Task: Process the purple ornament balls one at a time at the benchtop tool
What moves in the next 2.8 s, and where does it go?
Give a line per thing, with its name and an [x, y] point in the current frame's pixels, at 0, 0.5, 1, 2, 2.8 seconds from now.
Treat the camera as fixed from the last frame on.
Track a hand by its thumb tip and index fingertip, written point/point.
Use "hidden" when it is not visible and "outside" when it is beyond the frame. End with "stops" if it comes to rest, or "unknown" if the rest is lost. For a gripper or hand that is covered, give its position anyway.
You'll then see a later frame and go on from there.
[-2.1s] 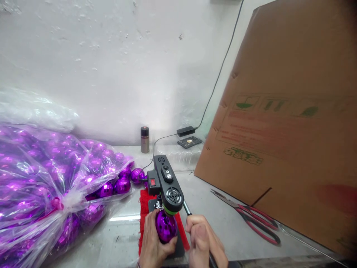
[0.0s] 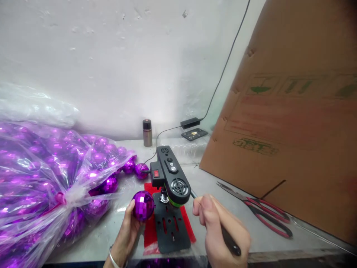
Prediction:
purple faceted ornament ball: [143, 206] [164, 215] [170, 215] [161, 212] [176, 217]
left hand: [134, 198]/[140, 199] [166, 221]/[154, 202] [172, 227]/[161, 203] [158, 211]/[154, 199] [175, 227]/[165, 202]

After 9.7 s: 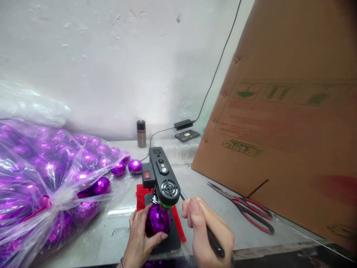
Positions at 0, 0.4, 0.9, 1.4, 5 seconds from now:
purple faceted ornament ball: [159, 221] [159, 225] [140, 212] [158, 221] [163, 220]
left hand: [164, 231]/[153, 206] [165, 241]/[155, 209] [130, 207]/[141, 215] [160, 225]/[153, 206] [167, 227]/[158, 205]

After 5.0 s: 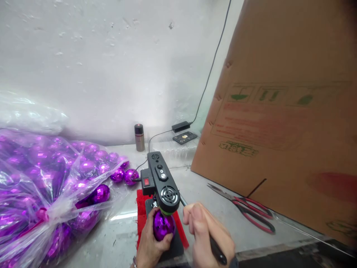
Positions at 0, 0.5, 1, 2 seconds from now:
purple faceted ornament ball: [132, 177] [132, 177] [133, 174] [159, 224]

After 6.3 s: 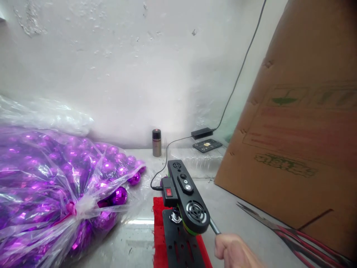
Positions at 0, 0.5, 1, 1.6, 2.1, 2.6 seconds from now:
purple faceted ornament ball: hidden hidden [144, 216] [177, 240] [172, 238] [170, 238]

